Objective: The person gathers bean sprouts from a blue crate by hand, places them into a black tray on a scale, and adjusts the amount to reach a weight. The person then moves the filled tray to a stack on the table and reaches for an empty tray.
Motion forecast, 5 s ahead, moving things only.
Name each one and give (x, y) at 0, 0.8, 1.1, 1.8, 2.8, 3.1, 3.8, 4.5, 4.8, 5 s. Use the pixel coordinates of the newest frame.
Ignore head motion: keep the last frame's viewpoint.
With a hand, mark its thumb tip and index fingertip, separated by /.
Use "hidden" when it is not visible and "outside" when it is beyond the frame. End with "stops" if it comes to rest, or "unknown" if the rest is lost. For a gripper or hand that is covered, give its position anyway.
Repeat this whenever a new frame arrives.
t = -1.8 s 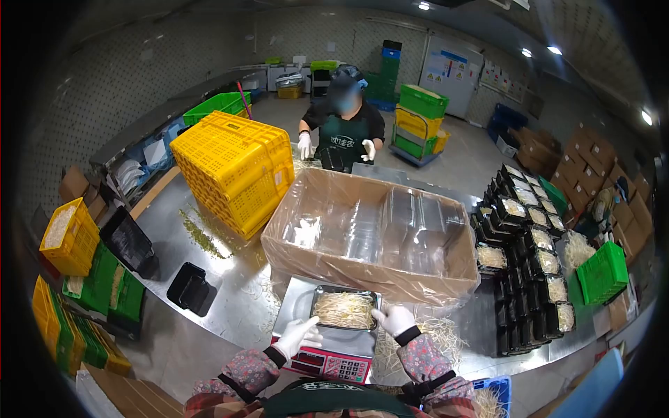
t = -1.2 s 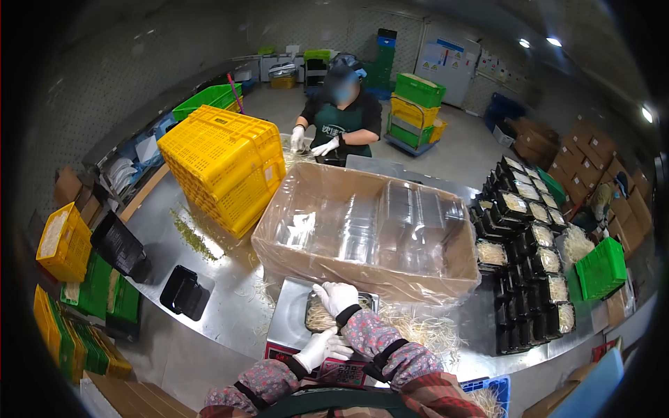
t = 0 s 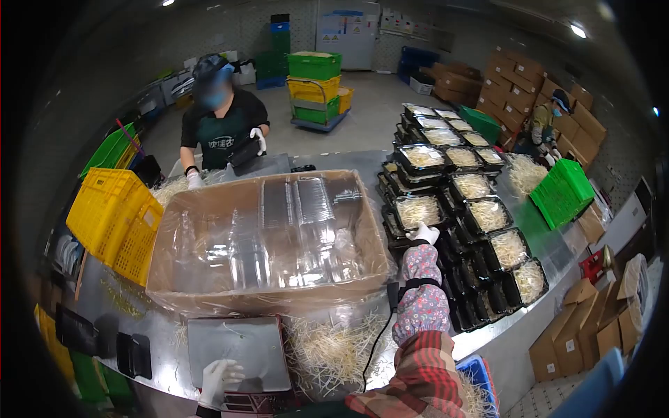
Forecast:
black plastic tray: (130, 354) (126, 355) (138, 351) (315, 362) (359, 350) stops
left hand: (224, 361)/(234, 364) (141, 363)/(124, 357) (148, 363)/(145, 360) (291, 387)/(298, 382) outside outside outside outside outside outside
right hand: (415, 222)/(426, 224) (437, 289)/(430, 284) (373, 333)/(373, 326) (308, 386)/(319, 375) outside outside outside outside outside outside

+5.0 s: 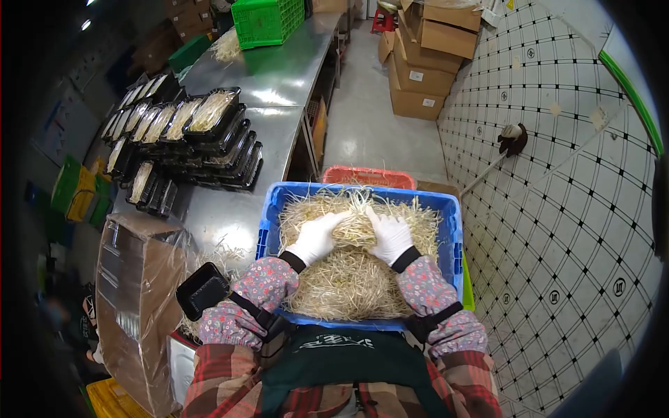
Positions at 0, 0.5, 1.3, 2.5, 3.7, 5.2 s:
bunch of bean sprouts: (353, 229) (346, 290) (345, 275) (352, 254) (356, 251) (314, 275)
left hand: (343, 240)/(349, 216) (306, 310)/(311, 301) (327, 286)/(324, 260) (335, 268)/(330, 250) (334, 259)/(334, 244) (293, 279)/(291, 264)
right hand: (370, 248)/(369, 209) (383, 316)/(372, 304) (366, 292)/(364, 253) (369, 265)/(367, 232) (374, 262)/(377, 244) (335, 284)/(337, 233)

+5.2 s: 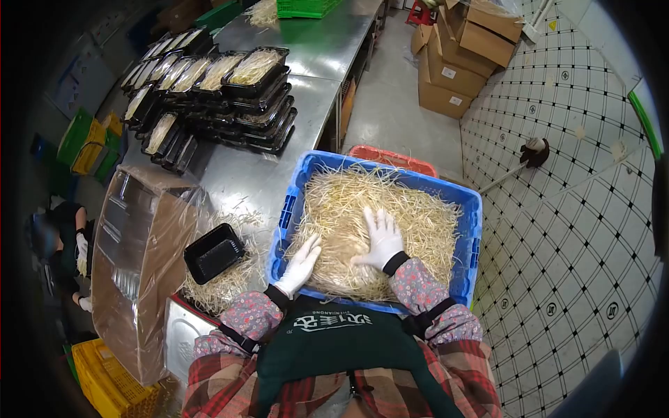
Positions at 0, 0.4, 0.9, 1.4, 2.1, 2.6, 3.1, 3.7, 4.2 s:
black plastic tray: (214, 253) (214, 253) (214, 253) (214, 253) (205, 243) (187, 285) (181, 353) (178, 342) (171, 345)
bunch of bean sprouts: (340, 249) (345, 235) (352, 226) (352, 239) (355, 209) (196, 276) (167, 351) stops
left hand: (318, 250)/(316, 235) (311, 266)/(310, 248) (283, 261)/(283, 243) (179, 272)/(166, 279) (184, 262)/(176, 259) (198, 293)/(173, 280) (177, 362)/(156, 357) (175, 353)/(161, 347) (173, 360)/(157, 355)
right hand: (359, 261)/(370, 209) (357, 253)/(374, 199) (372, 240)/(386, 187) (366, 254)/(373, 211) (377, 220)/(377, 176) (209, 281)/(196, 268) (187, 356)/(172, 347) (187, 333)/(173, 320) (168, 284)/(169, 281)

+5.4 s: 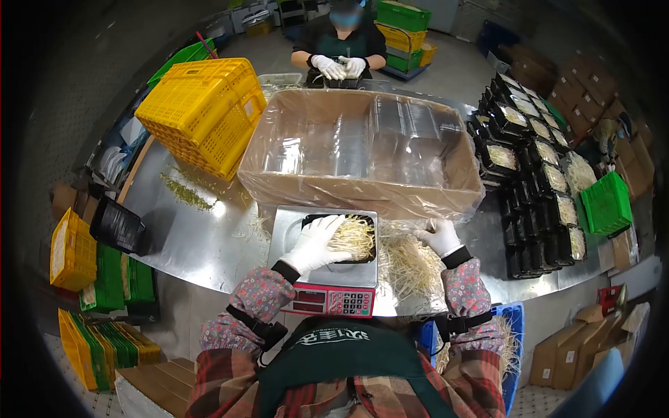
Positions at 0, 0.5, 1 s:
left hand: (347, 257)/(341, 219) (347, 253)/(340, 220) (317, 253)/(296, 209)
right hand: (415, 235)/(419, 235) (366, 243)/(369, 236) (434, 247)/(437, 242)

